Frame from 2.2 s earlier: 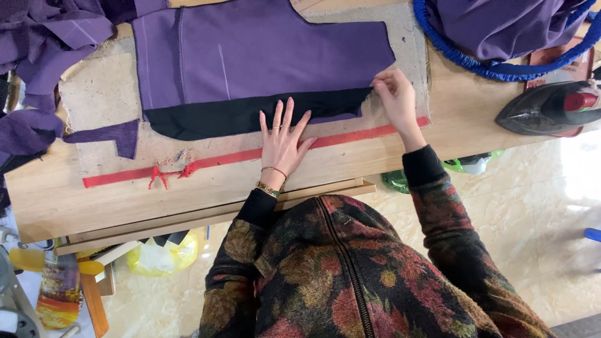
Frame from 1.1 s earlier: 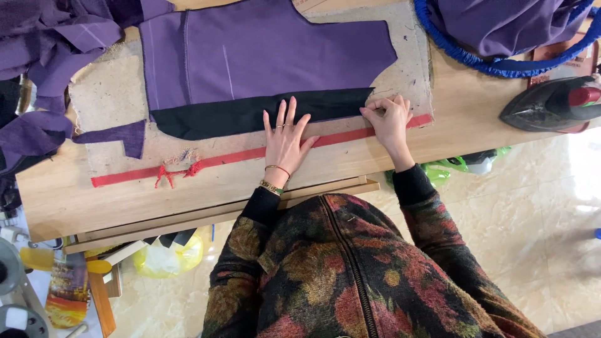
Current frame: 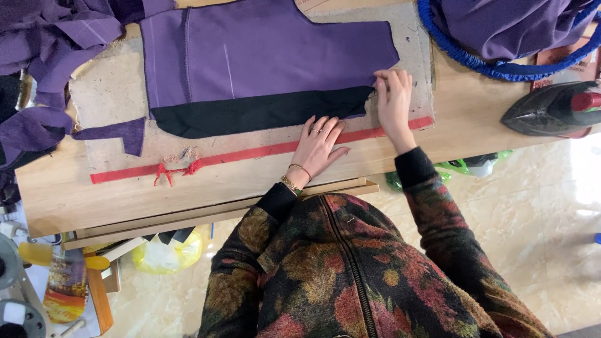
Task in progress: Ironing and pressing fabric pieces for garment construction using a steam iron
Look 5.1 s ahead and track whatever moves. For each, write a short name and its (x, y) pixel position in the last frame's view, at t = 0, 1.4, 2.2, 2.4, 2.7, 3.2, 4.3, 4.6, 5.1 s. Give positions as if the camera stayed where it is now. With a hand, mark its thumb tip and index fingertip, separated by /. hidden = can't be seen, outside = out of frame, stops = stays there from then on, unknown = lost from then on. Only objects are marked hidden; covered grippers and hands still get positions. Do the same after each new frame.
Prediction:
left hand: (349, 151)/(344, 123) (342, 113)/(341, 114) (345, 99)/(346, 90) (340, 88)/(344, 82) (343, 87)/(345, 84) (346, 91)/(347, 84) (315, 116)/(312, 112) (319, 122)/(312, 114) (325, 117)/(316, 109)
right hand: (377, 82)/(373, 79) (348, 90)/(354, 88) (371, 99)/(375, 93) (363, 97)/(372, 96) (362, 95)/(369, 99) (368, 102)/(371, 103) (356, 100)/(369, 88) (357, 98)/(370, 84) (348, 96)/(354, 83)

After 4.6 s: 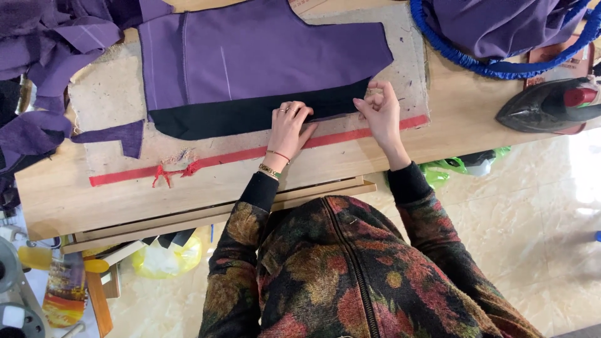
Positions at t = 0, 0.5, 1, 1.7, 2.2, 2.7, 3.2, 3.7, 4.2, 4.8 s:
left hand: (317, 124)/(310, 116) (323, 120)/(315, 112) (329, 120)/(318, 113) (327, 120)/(319, 119) (318, 118)/(317, 112) (318, 118)/(318, 109) (333, 124)/(334, 107) (347, 132)/(342, 103) (347, 133)/(341, 101) (319, 130)/(300, 100)
right hand: (355, 100)/(367, 86) (346, 98)/(351, 85) (350, 93)/(356, 83) (349, 98)/(355, 88) (357, 106)/(360, 94) (361, 95)/(370, 79) (355, 116)/(353, 101) (374, 99)/(374, 87) (365, 91)/(373, 91) (331, 130)/(336, 100)

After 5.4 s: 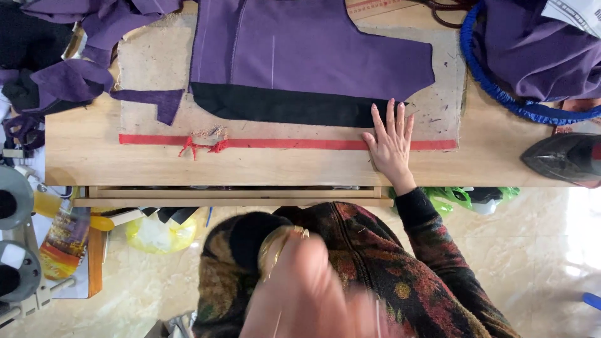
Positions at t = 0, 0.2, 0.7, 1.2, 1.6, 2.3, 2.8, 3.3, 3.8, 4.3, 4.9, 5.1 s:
left hand: (377, 145)/(381, 117) (378, 155)/(380, 126) (307, 155)/(301, 133) (268, 182)/(260, 161) (314, 178)/(306, 146) (303, 165)/(298, 142) (286, 138)/(269, 112) (280, 137)/(265, 113) (331, 145)/(323, 116) (363, 153)/(363, 122) (365, 149)/(361, 117) (364, 145)/(358, 116)
right hand: (363, 133)/(373, 106) (362, 132)/(373, 105) (361, 130)/(372, 103) (363, 126)/(373, 99) (361, 131)/(372, 104) (364, 133)/(376, 106) (362, 134)/(372, 107) (370, 130)/(385, 105) (403, 135)/(419, 115) (381, 144)/(389, 121) (443, 102)/(464, 78) (410, 111)/(426, 87)

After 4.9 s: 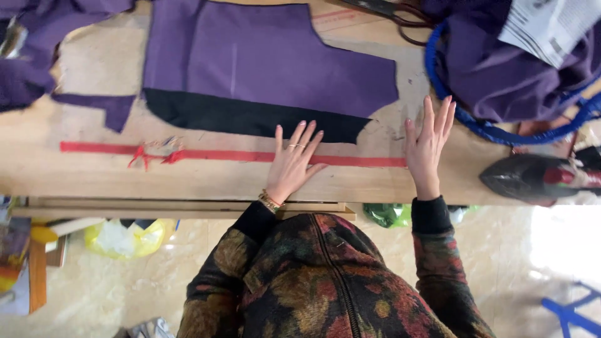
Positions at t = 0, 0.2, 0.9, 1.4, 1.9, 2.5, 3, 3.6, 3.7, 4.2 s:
left hand: (328, 165)/(324, 132) (327, 162)/(321, 131) (104, 162)/(68, 153) (20, 104)/outside outside (143, 71)/(122, 46) (171, 91)/(158, 69) (168, 89)/(159, 69) (169, 87)/(161, 69) (164, 91)/(155, 72)
right hand: (406, 121)/(426, 98) (374, 129)/(389, 106) (314, 135)/(325, 114) (297, 135)/(306, 117) (303, 132)/(313, 115) (378, 73)/(399, 57) (524, 22)/(571, 13) outside/(417, 1) outside outside

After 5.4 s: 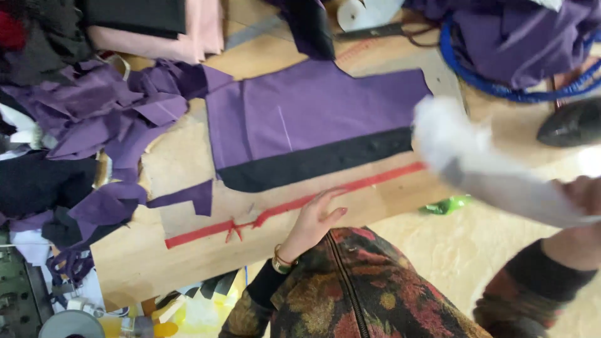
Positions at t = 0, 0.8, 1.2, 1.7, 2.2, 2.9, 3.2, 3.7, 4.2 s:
white pressing cloth: hidden (443, 181) (451, 180) (447, 218) (437, 217) (413, 201) (396, 182) (390, 180) (390, 182)
left hand: (348, 209)/(347, 188) (414, 202)/(412, 200) (424, 200)/(422, 201) (410, 219)/(409, 216) (382, 221)/(380, 216) (344, 207)/(343, 205) (328, 168)/(325, 169) (323, 159)/(317, 158) (384, 182)/(370, 159)

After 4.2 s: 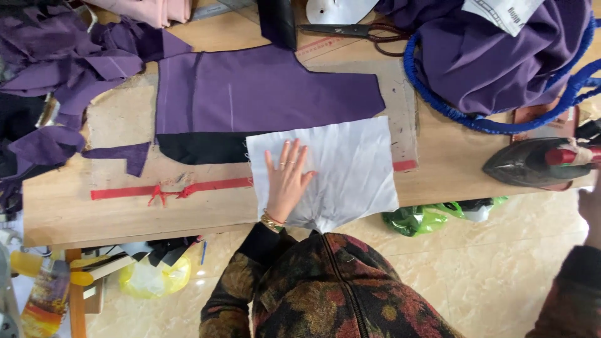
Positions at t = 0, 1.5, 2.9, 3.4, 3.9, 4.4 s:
steam iron with blue hose: (538, 164) (344, 156) (359, 157) (352, 157) (344, 158) (364, 167)
left hand: (317, 171)/(306, 146) (294, 168)/(286, 150) (297, 170)/(283, 147) (292, 168)/(280, 147) stops
right hand: (581, 183)/outside (332, 165)/(347, 136) (322, 152)/(343, 140) (320, 166)/(340, 140) (346, 154)/(339, 139) (363, 156)/(362, 149)

